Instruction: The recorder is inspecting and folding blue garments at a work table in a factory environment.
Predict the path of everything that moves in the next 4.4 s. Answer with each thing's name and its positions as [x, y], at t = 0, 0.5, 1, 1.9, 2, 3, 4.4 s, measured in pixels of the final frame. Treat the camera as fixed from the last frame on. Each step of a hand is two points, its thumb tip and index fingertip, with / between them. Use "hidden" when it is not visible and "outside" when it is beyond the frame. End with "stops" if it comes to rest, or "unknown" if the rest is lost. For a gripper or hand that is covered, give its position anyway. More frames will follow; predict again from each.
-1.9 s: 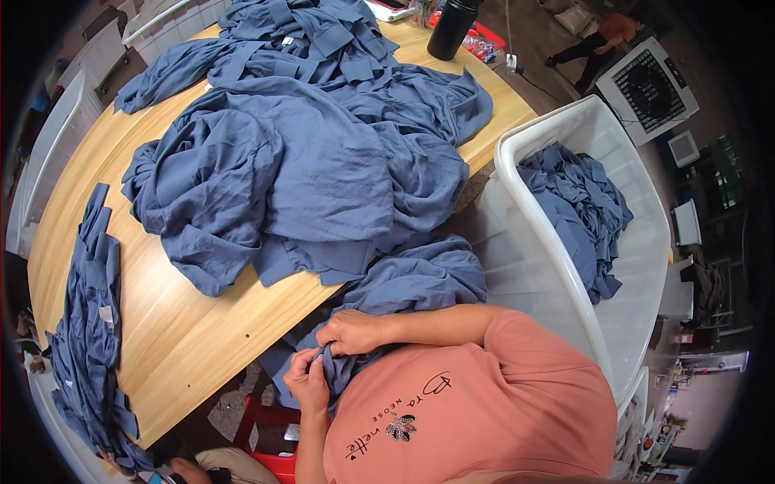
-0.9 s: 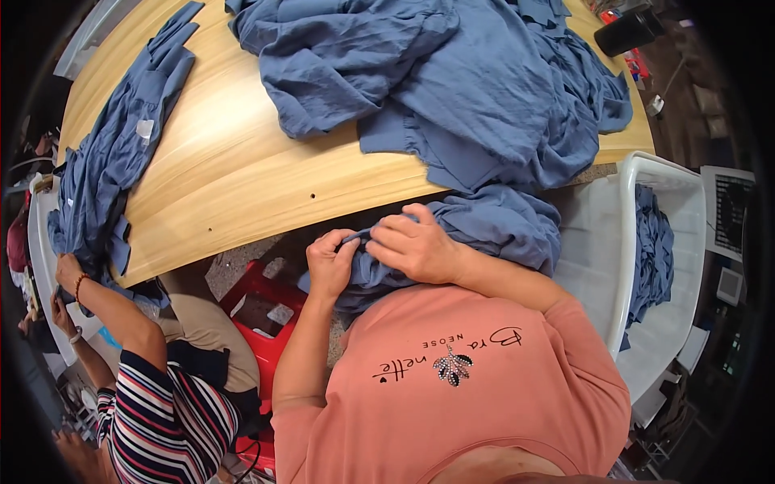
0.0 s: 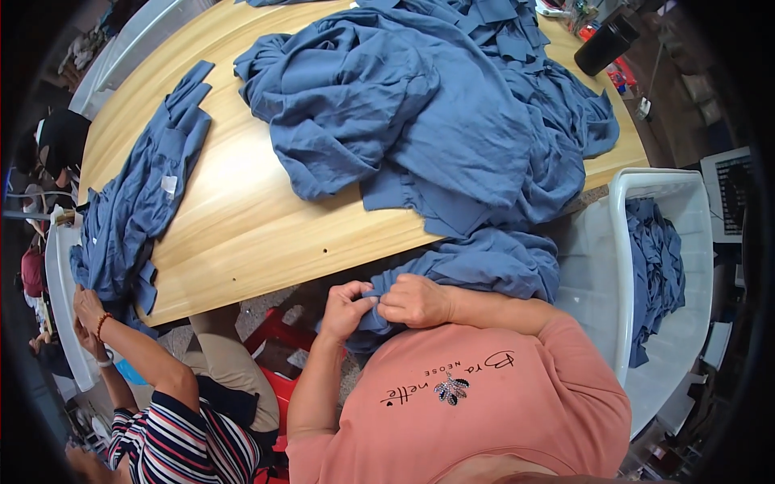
blue shirt: [466, 269] [471, 267] [469, 269] [462, 272] [463, 273] [484, 270] [529, 281]
blue shirt: [333, 106] [333, 106] [333, 106] [333, 106] [333, 106] [347, 94] [379, 212]
left hand: [375, 299]/[375, 298] [381, 295]/[385, 295] [376, 295]/[380, 290] [375, 296]/[374, 291] [373, 295]/[374, 291] [389, 204]/[391, 195] [456, 293]/[457, 275]
right hand: [393, 313]/[384, 308] [393, 315]/[393, 310] [389, 299]/[385, 295] [390, 294]/[395, 293] [390, 293]/[395, 292] [401, 275]/[400, 270] [392, 250]/[375, 226]

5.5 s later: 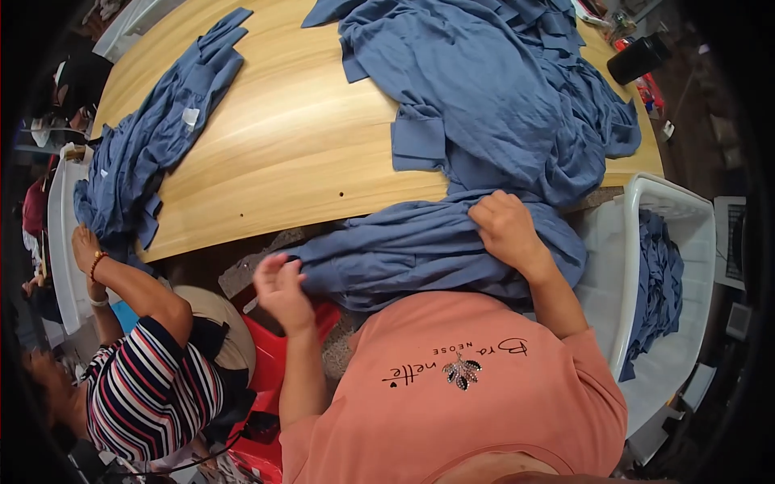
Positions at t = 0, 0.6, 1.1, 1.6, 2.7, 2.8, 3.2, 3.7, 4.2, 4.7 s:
blue shirt: [430, 248] [417, 246] [434, 243] [416, 256] [464, 236] stops
left hand: [288, 265]/[277, 256] [389, 299]/[385, 299] [394, 259]/[386, 248] [359, 300]/[358, 293] [377, 263]/[375, 259] [379, 264]/[376, 260] [379, 267]/[377, 263] [388, 265]/[388, 264] [389, 269]/[391, 263] [386, 262]/[388, 253]
right hand: [480, 236]/[473, 213] [437, 245]/[436, 239] [447, 291]/[457, 277] [428, 250]/[415, 238] [404, 285]/[399, 280] [406, 285]/[401, 280] [406, 273]/[396, 271] [400, 277]/[396, 273] [401, 263]/[399, 262] [400, 263]/[402, 255]

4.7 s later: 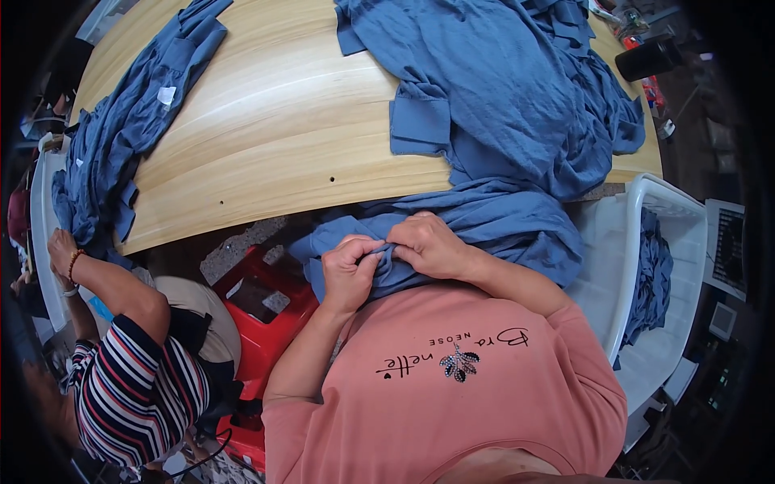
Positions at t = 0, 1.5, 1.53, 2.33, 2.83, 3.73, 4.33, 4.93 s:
left hand: [379, 253]/[382, 243] [348, 249]/[344, 244] [348, 248]/[343, 244] [358, 246]/[354, 243] [357, 244]/[355, 241] [369, 253]/[371, 252] [372, 255]/[373, 249] [370, 247]/[373, 241]
right hand: [394, 254]/[397, 245] [390, 260]/[383, 254] [390, 258]/[383, 252] [391, 266]/[387, 263] [397, 264]/[392, 262] [388, 269]/[384, 262] [386, 255]/[386, 246] [388, 246]/[395, 240]

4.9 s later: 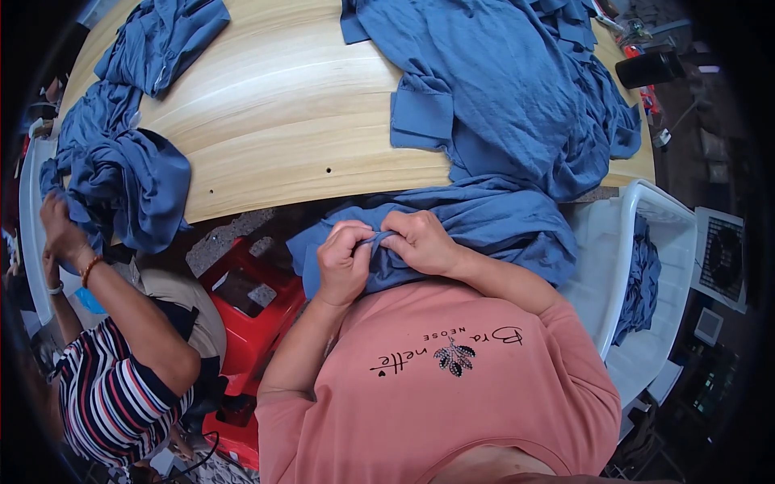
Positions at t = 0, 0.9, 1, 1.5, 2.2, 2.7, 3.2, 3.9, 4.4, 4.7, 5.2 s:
blue shirt: [466, 224] [474, 229] [473, 229] [458, 228] [459, 227] [465, 225] [467, 222] [478, 220] [478, 220] [474, 222] [490, 220]
left hand: [364, 242]/[368, 236] [340, 232]/[346, 225] [340, 229]/[341, 224] [335, 233]/[337, 234] [355, 249]/[355, 247] [355, 265]/[357, 264] [357, 253]/[360, 253] [353, 248]/[357, 247] [354, 248]/[356, 243] [358, 240]/[361, 234] [335, 227]/[342, 222]
right hand: [383, 241]/[391, 235] [396, 224]/[407, 223] [396, 221]/[406, 220] [368, 258]/[360, 249] [372, 275]/[366, 269] [375, 281]/[366, 274] [375, 280]/[373, 274] [370, 264]/[371, 258] [371, 250]/[375, 241] [378, 246]/[385, 242] [371, 254]/[375, 242]

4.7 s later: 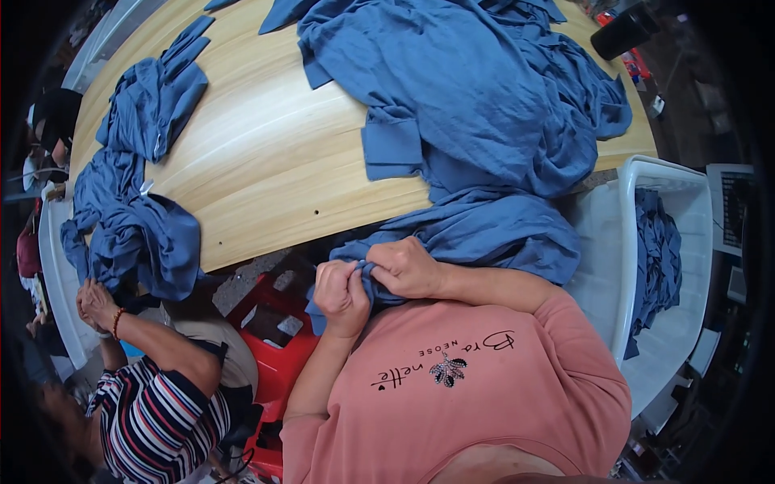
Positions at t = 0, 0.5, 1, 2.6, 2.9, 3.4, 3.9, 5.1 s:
blue shirt: [458, 238] [475, 233] [449, 256] [449, 256] [449, 256] [449, 256] hidden hidden
blue shirt: [448, 87] [448, 87] [446, 67] [503, 142] [475, 107] [461, 98] [428, 261] [453, 233]
left hand: [355, 270]/[355, 265] [332, 261]/[335, 257] [482, 134]/[505, 117] [363, 114]/[355, 63] [372, 99]/[355, 47] [287, 74]/[294, 76] [184, 53]/[192, 56] [378, 263]/[374, 257]
right hand: [373, 273]/[379, 268] [368, 281]/[369, 270] [377, 265]/[370, 256] [625, 262]/[594, 228] [527, 205]/[572, 170] [585, 221]/[592, 205] [655, 211]/[661, 200] [394, 250]/[387, 241]

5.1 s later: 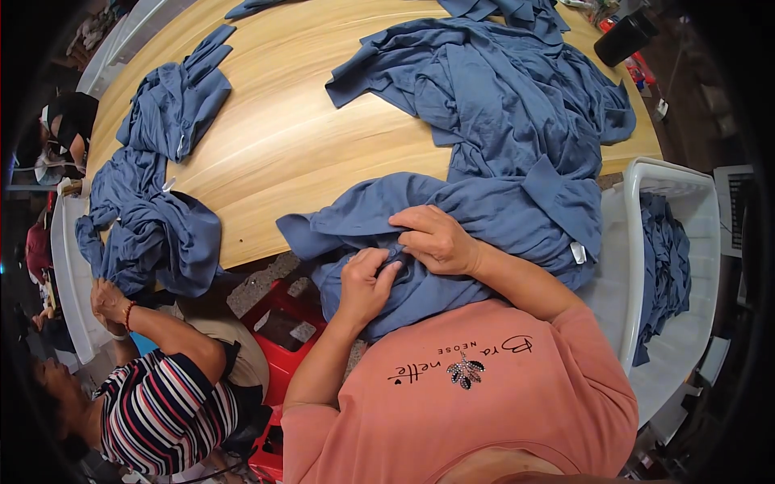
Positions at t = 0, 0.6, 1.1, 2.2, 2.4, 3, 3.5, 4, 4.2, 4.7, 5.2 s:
blue shirt: [466, 236] [476, 237] [478, 237] [482, 241] stops
left hand: [395, 263]/[390, 257] [385, 241]/[391, 228] [389, 260]/[389, 250] [391, 245]/[401, 232] [394, 250]/[399, 243] [403, 258]/[403, 251] [406, 252]/[409, 254] [406, 253]/[406, 247] [403, 253]/[405, 245] [396, 250]/[396, 246] [406, 258]/[407, 254]
right hand: [410, 251]/[403, 241] [412, 263]/[409, 256] [417, 253]/[412, 244] [422, 265]/[416, 263] [421, 263]/[416, 260] [422, 265]/[418, 260] [422, 263]/[420, 259] [420, 254]/[416, 248] [415, 252]/[415, 244] [407, 252]/[410, 244] [414, 248]/[422, 247]

